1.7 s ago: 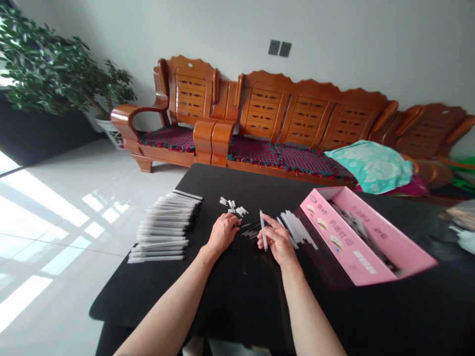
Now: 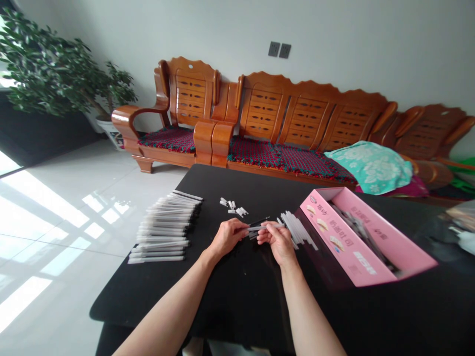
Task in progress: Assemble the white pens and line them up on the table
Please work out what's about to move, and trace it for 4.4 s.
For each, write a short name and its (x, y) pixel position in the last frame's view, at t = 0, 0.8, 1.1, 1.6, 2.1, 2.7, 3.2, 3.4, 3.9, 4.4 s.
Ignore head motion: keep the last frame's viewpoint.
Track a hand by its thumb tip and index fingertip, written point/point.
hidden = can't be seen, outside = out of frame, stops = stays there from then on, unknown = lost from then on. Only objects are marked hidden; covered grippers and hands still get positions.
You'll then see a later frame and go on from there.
white pen: (260, 228) (261, 231) (258, 228) (212, 217) (159, 230) hidden hidden hidden hidden hidden
white pen: hidden hidden hidden hidden hidden hidden hidden hidden (282, 228) (272, 232)
left hand: (248, 231)/(251, 230) (254, 234)/(253, 239) (248, 229)/(252, 231) (191, 220)/(196, 218) (144, 237)/(152, 235) (168, 239)/(176, 233) (223, 258)/(233, 253) (222, 256)/(232, 252) (221, 254)/(230, 250) (224, 242)/(230, 239)
right hand: (268, 225)/(263, 224) (268, 224)/(264, 228) (271, 221)/(264, 221) (262, 225)/(262, 227) (261, 228)/(262, 229) (262, 228)/(261, 229) (274, 231)/(273, 231) (289, 236)/(290, 234) (284, 232)/(289, 238) (271, 234)/(271, 240)

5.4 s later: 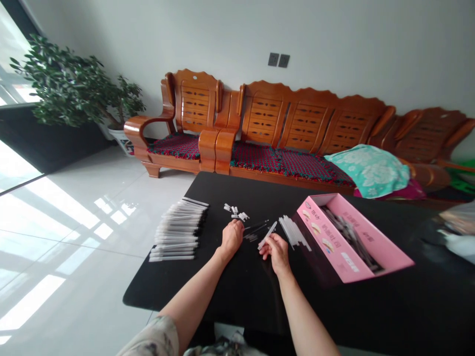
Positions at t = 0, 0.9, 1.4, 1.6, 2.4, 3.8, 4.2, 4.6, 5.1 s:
white pen: (267, 234) (277, 229) (279, 229) (276, 230) (274, 230) (256, 233) (265, 235) (268, 236) (268, 238)
thin ink refill: (253, 228) (246, 235) (248, 235) (248, 235) (247, 236) (242, 244) hidden hidden hidden
left hand: (242, 228)/(243, 230) (232, 239)/(233, 242) (232, 239)/(233, 243) (232, 239)/(233, 243) (232, 239)/(234, 243) (228, 234)/(229, 237) (227, 237)/(231, 238) (234, 244)/(235, 244) (232, 237)/(231, 231)
right hand: (265, 237)/(264, 241) (275, 229)/(277, 229) (275, 227)/(278, 228) (273, 228)/(276, 229) (270, 229)/(273, 231) (252, 237)/(254, 236) (264, 237)/(264, 234) (267, 238)/(267, 236) (263, 240)/(264, 238)

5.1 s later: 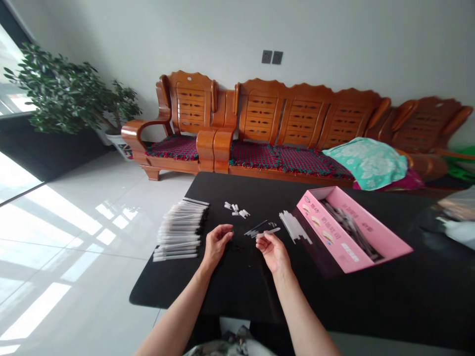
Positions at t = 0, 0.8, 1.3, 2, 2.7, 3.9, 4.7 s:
small black pen tip: (232, 231) (245, 235) (246, 236) stops
left hand: (234, 233)/(233, 228) (247, 239)/(246, 235) (247, 239)/(245, 237) (246, 238)/(244, 245) (246, 236)/(244, 243) (244, 235)/(244, 241) (247, 238)/(244, 241)
right hand: (264, 235)/(265, 233) (257, 232)/(261, 230) (255, 233)/(259, 232) stops

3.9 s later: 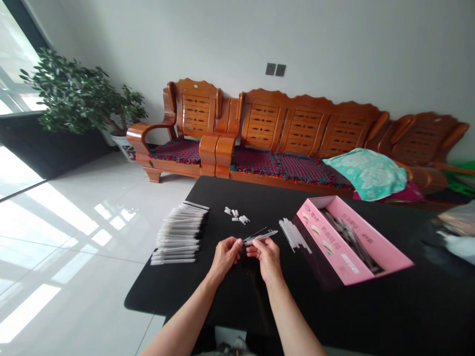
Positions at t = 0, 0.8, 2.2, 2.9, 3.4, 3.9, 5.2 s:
white pen: (261, 236) (261, 238) (258, 242) (244, 241) (245, 243) (245, 242) (179, 238)
small white pen cap: hidden hidden (234, 216) (233, 230) (235, 234) (238, 234) hidden
left hand: (244, 241)/(243, 248) (247, 244)/(243, 248) (235, 222)/(236, 221) (233, 228)/(235, 230) (237, 229)/(239, 231) (237, 228)/(240, 229) (161, 231)/(162, 232)
right hand: (253, 240)/(256, 239) (253, 241)/(255, 241) (257, 244)/(256, 247) (253, 246)/(251, 251) (250, 247)/(248, 254) (250, 243)/(246, 250) (259, 248)/(256, 252)

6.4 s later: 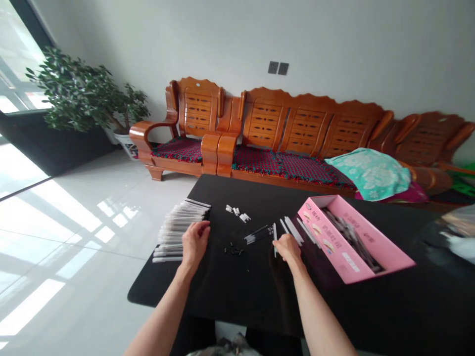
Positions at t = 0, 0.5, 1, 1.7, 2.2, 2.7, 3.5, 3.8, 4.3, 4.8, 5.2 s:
white pen: (275, 239) (276, 240) (279, 240) (287, 231) (286, 230) (264, 235) (275, 240) stops
thin ink refill: hidden (269, 242) (267, 242) (254, 238) (255, 240) (250, 244) hidden hidden hidden hidden hidden
left hand: (208, 227)/(210, 224) (269, 258)/(267, 253) (257, 249)/(257, 251) (243, 243)/(242, 243) (245, 243)/(244, 245) (254, 246)/(252, 241) (238, 236)/(242, 237) (236, 228)/(240, 226) (233, 227)/(239, 224) (231, 246)/(235, 245) (239, 239)/(235, 238)
right hand: (273, 240)/(275, 244) (273, 243)/(275, 251) (277, 243)/(278, 251) (281, 232)/(282, 233) (278, 231)/(281, 232) (259, 238)/(260, 239) (271, 242)/(272, 241) stops

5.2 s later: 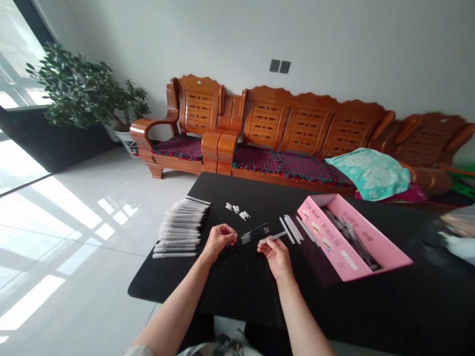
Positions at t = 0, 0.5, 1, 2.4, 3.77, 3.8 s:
white pen: (273, 237) (272, 236) (265, 227) (263, 228) (260, 229) (260, 229)
small black pen tip: (236, 234) (240, 234) stops
left hand: (239, 236)/(234, 235) (240, 232)/(238, 232) (245, 232)/(244, 233) stops
right hand: (268, 240)/(268, 239) (266, 239)/(268, 238) (256, 227)/(258, 228) (254, 229)/(256, 231) stops

